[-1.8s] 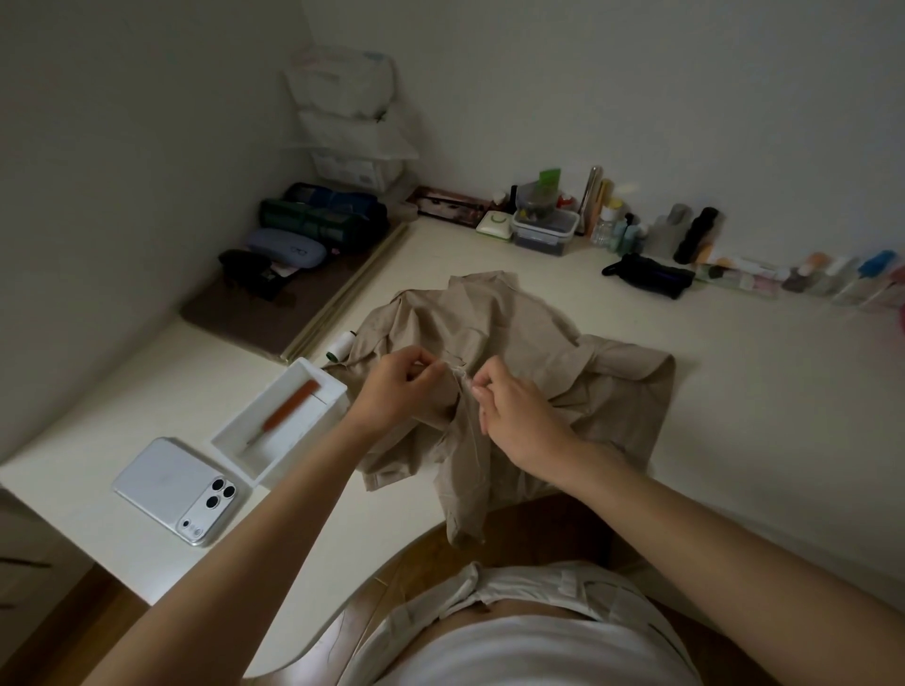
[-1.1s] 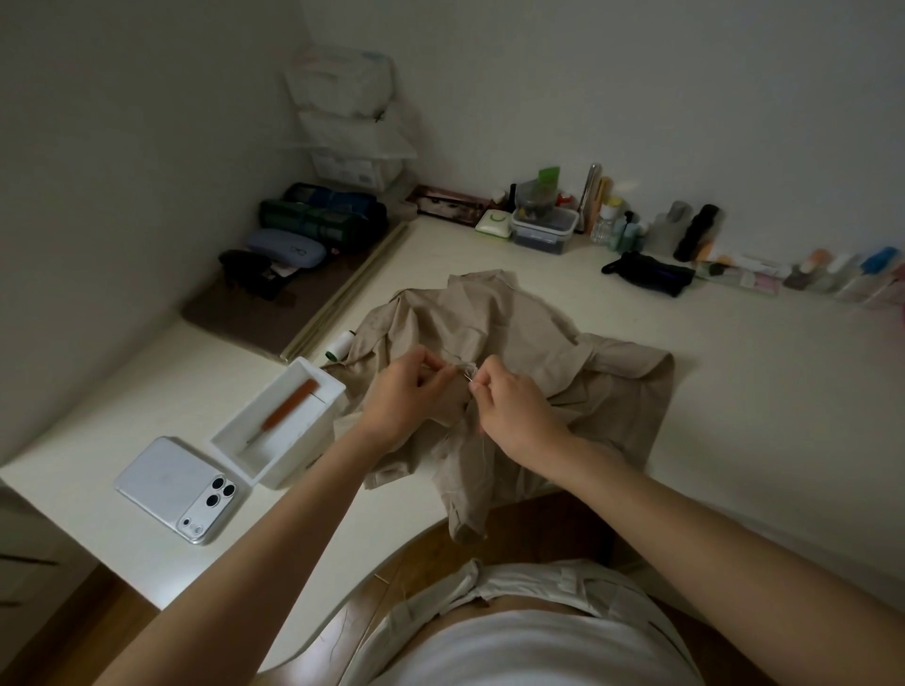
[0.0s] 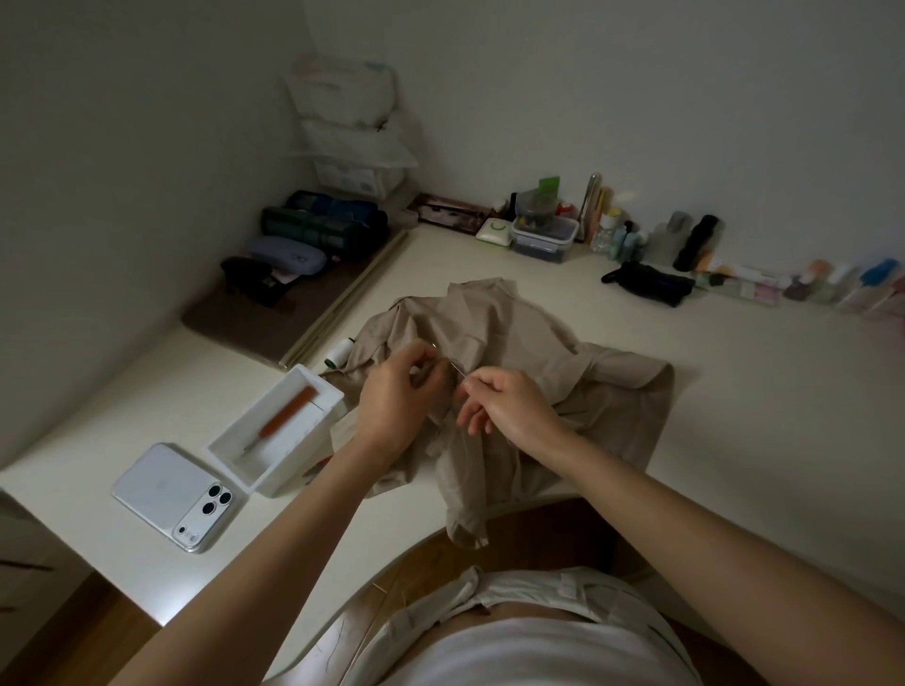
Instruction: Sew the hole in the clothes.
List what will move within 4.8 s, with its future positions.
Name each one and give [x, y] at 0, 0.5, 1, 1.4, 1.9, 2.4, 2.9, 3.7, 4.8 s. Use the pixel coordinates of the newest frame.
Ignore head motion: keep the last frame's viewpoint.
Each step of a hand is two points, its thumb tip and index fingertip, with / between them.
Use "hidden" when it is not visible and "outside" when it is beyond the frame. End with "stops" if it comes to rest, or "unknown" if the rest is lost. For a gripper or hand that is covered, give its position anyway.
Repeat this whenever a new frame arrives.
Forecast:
sewing needle with white thread: [455, 369] [473, 360] [470, 356] [474, 315] [523, 324] [408, 342] [422, 318] [518, 336] [479, 336]
left hand: [442, 361]/[444, 364] [443, 369]/[450, 369] [439, 410]/[442, 416] [462, 410]/[482, 393] [393, 279]/[404, 299] [387, 275]/[410, 295] [363, 308]/[388, 322] [390, 289]/[418, 294] [430, 376]/[429, 362]
right hand: [466, 378]/[455, 398] [476, 346]/[466, 375] [478, 337]/[461, 349] [481, 299]/[467, 310] [536, 325]/[519, 332] [403, 360]/[401, 347] [421, 322]/[417, 326] [510, 347]/[506, 350] [477, 329]/[485, 347]

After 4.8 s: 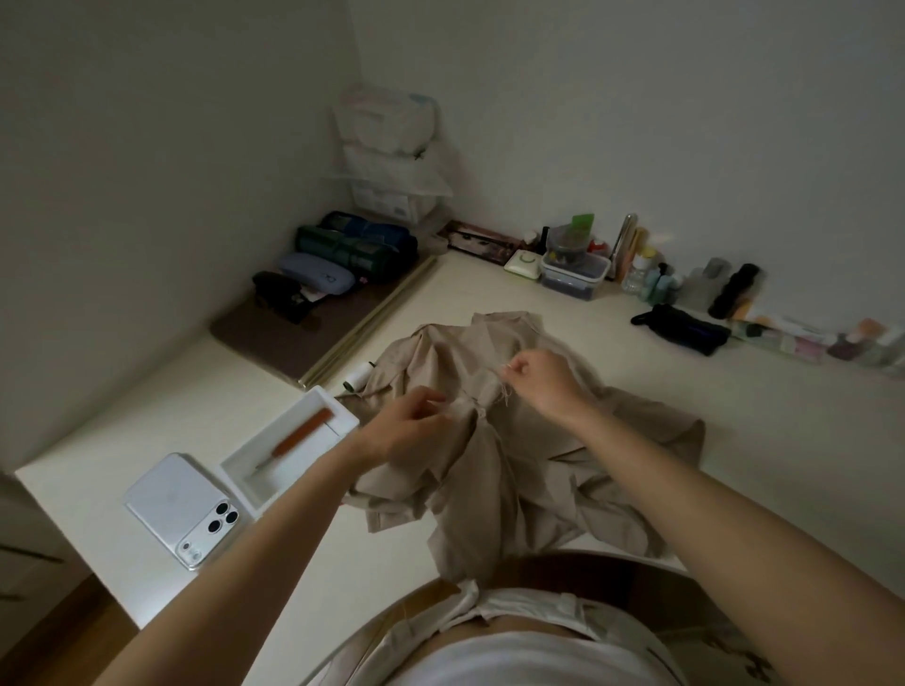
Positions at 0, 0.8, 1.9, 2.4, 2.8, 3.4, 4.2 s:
sewing needle with white thread: [502, 375] [469, 409] [466, 401] [482, 401] [478, 399] [467, 389] [456, 396]
left hand: [448, 413]/[449, 397] [441, 406]/[439, 419] [435, 380]/[432, 396] [448, 386]/[444, 401] [450, 388]/[439, 407] [445, 395]/[440, 405] [435, 392]/[437, 404]
right hand: [500, 367]/[506, 387] [476, 397]/[471, 400] [461, 414]/[471, 426] [485, 402]/[495, 417] [481, 397]/[493, 414] [477, 369]/[461, 370] [462, 390]/[449, 395]

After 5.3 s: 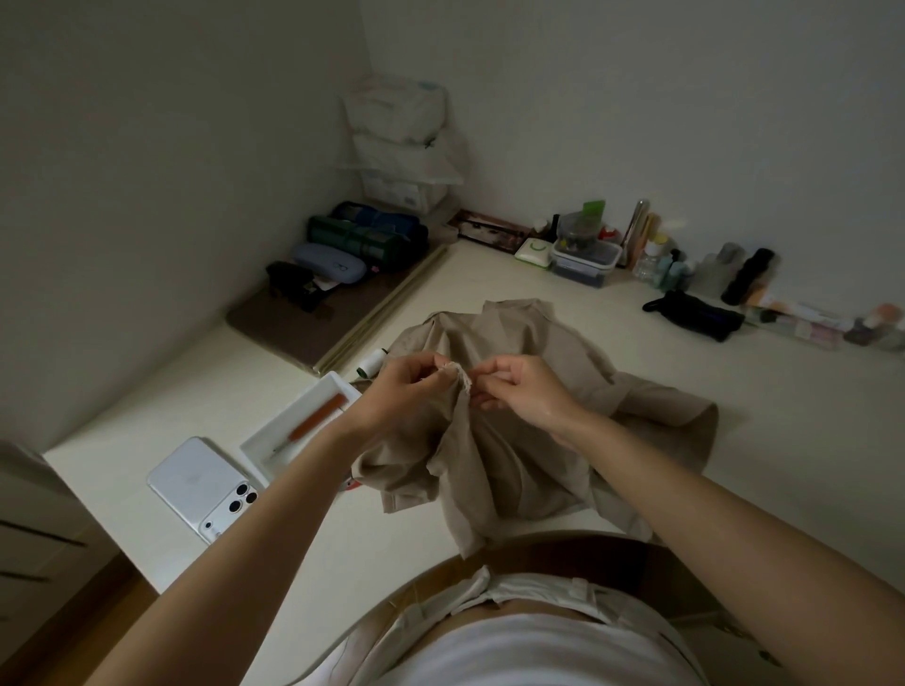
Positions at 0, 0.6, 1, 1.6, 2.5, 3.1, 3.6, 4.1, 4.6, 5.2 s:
sewing needle with white thread: [468, 375] [450, 366] [440, 360] [502, 387] [506, 462] [457, 383] [518, 447] [470, 380] [530, 462] [471, 384]
left hand: [455, 367]/[463, 382] [454, 363]/[468, 375] [449, 360]/[463, 370] [442, 357]/[450, 376] [432, 357]/[435, 376] [439, 366]/[447, 383] [431, 357]/[436, 377] [449, 361]/[452, 376] [438, 354]/[440, 371] [450, 360]/[455, 375]
right hand: [477, 376]/[463, 375] [452, 374]/[444, 358] [444, 362]/[448, 369] [500, 379]/[509, 385] [502, 464]/[507, 476] [454, 383]/[456, 385] [520, 446]/[529, 462] [473, 383]/[474, 380] [534, 467]/[538, 479] [475, 384]/[479, 394]

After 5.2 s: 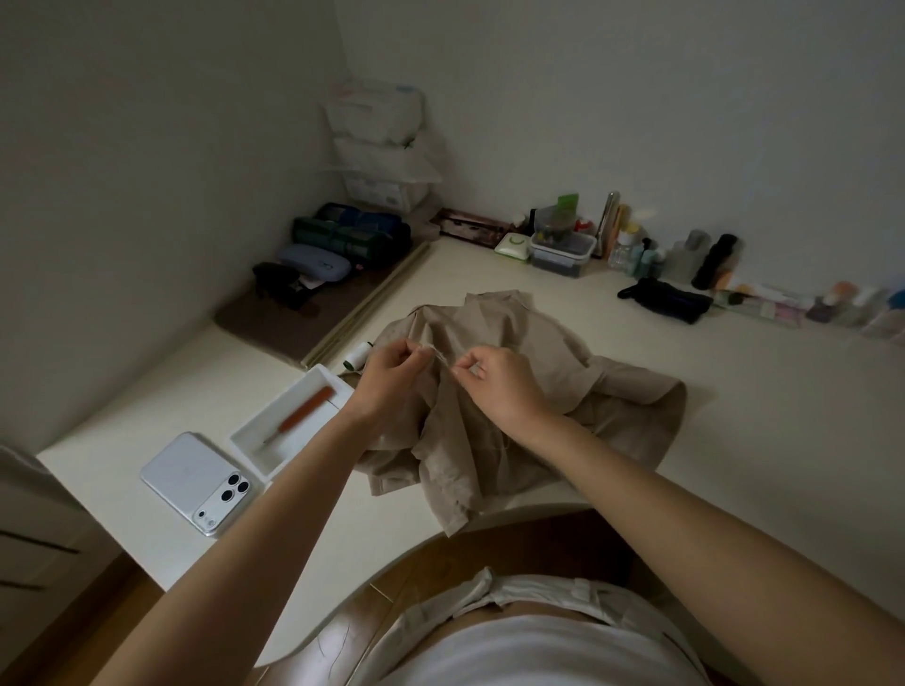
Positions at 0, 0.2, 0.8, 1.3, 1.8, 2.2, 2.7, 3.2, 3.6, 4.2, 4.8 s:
sewing needle with white thread: [448, 365] [463, 389] [482, 365] [456, 363] [464, 367] [465, 372] [459, 373] [458, 378] [459, 374] [456, 361] [470, 358]
left hand: [427, 343]/[433, 357] [420, 340]/[425, 357] [436, 346]/[443, 362] [448, 361]/[454, 378] [449, 366]/[453, 380] [442, 363]/[441, 373] [436, 359]/[433, 368] [436, 359]/[432, 369] [440, 369]/[432, 378] [440, 353]/[443, 357] [446, 353]/[451, 358]
right hand: [452, 365]/[456, 374] [465, 391]/[469, 400] [492, 351]/[478, 364] [464, 344]/[444, 355] [475, 348]/[455, 354] [486, 353]/[467, 345] [468, 374]/[471, 384] [468, 378]/[471, 389] [466, 373]/[468, 386] [463, 367]/[457, 368] [471, 345]/[473, 357]

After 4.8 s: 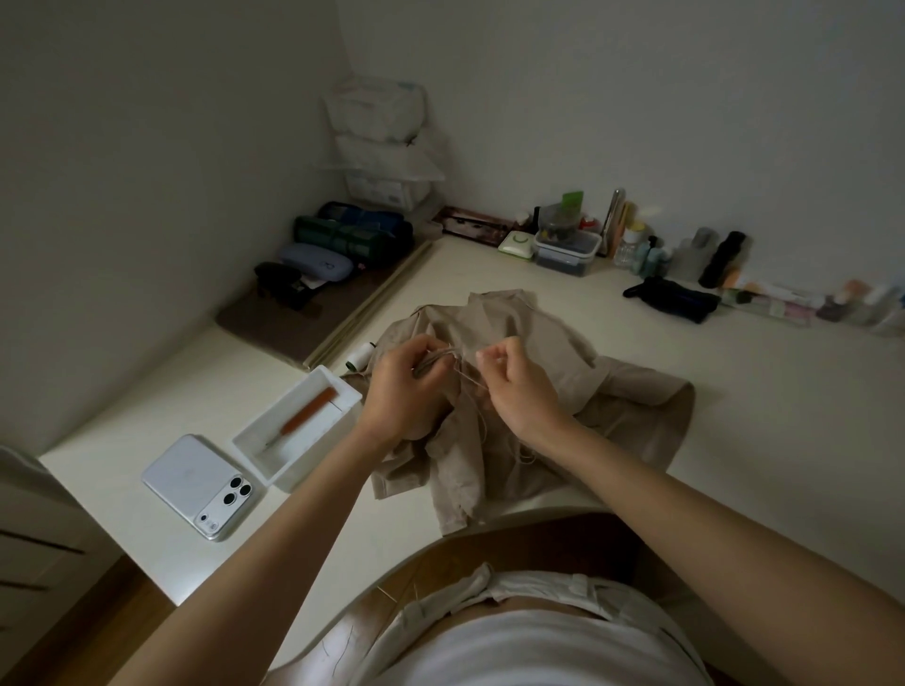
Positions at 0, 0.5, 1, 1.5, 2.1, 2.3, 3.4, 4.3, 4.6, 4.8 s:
sewing needle with white thread: [475, 361] [474, 357] [491, 328] [539, 347] [415, 375] [443, 341] [494, 342] [467, 390] stops
left hand: [450, 355]/[456, 360] [457, 373]/[458, 379] [449, 389]/[466, 366] [397, 305]/[413, 314] [368, 274]/[392, 274] [383, 337]/[387, 337] [391, 353]/[395, 375] [434, 389]/[431, 379] [433, 395]/[433, 393] [441, 395]/[439, 383]
right hand: [476, 347]/[478, 359] [478, 334]/[464, 342] [501, 303]/[484, 313] [551, 345]/[531, 350] [412, 363]/[411, 373] [442, 326]/[434, 339] [487, 346]/[488, 345] [469, 391]/[472, 390] [469, 396]/[473, 398] [467, 398]/[472, 399]

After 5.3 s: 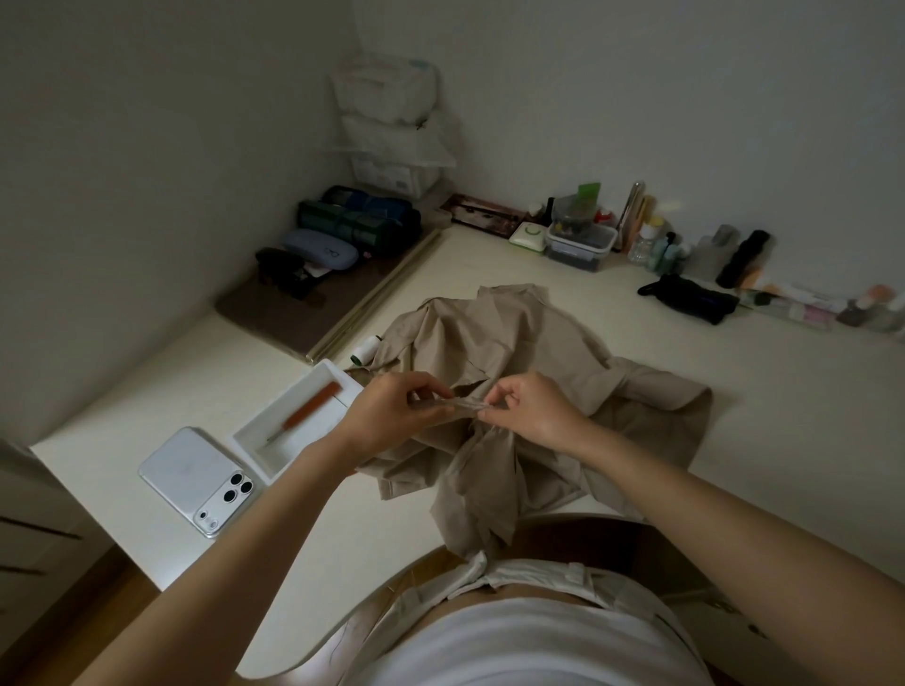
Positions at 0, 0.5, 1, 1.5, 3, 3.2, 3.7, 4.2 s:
sewing needle with white thread: [474, 405] [481, 393] [471, 395] [471, 395] [454, 350] [450, 348] [450, 359] [461, 339]
left hand: [453, 406]/[454, 399] [446, 400]/[450, 401] [444, 392]/[446, 395] [444, 387]/[447, 393] [445, 346]/[455, 360] [451, 354]/[457, 365] [454, 362]/[456, 371] [441, 370]/[442, 377]
right hand: [475, 412]/[483, 412] [473, 386]/[472, 394] [481, 386]/[470, 394] [477, 387]/[468, 396] [461, 342]/[451, 340] [453, 344]/[448, 343] [447, 359]/[448, 354] [458, 322]/[458, 322]

